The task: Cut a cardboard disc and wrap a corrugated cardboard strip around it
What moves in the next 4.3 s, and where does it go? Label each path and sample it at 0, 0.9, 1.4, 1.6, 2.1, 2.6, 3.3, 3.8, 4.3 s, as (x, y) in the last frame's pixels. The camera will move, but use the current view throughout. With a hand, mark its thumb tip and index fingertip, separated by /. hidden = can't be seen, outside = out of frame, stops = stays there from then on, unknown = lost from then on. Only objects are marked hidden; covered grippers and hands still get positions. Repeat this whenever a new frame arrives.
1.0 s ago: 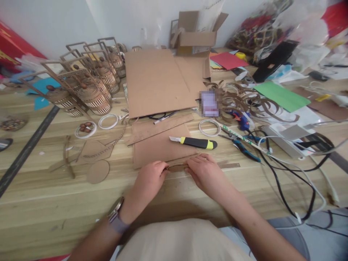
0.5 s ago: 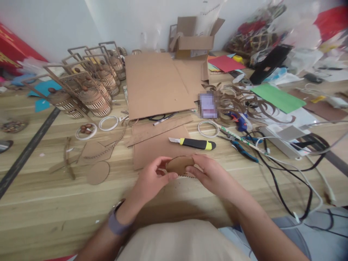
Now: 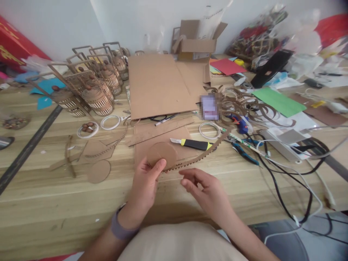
round cardboard disc: (162, 155) (164, 169) (168, 175) (169, 177) (172, 182) (174, 186) (169, 175) (173, 185) (176, 190)
corrugated cardboard strip: (196, 159) (198, 165) (198, 168) (198, 170) (197, 175) (193, 181) (190, 173) (191, 181) (192, 187)
left hand: (166, 159)/(164, 155) (170, 168)/(169, 168) (174, 175)/(169, 182) (174, 177)/(169, 185) (174, 185)/(170, 191) (176, 189)/(172, 194) (175, 178)/(170, 178) (176, 186)/(171, 188) (175, 193)/(170, 196)
right hand: (183, 177)/(181, 177) (188, 170)/(185, 170) (187, 174)/(185, 174) (186, 176)/(184, 176) (184, 184)/(185, 187) (186, 191)/(189, 197) (181, 180)/(181, 178) (202, 168)/(198, 167) (194, 174)/(193, 175)

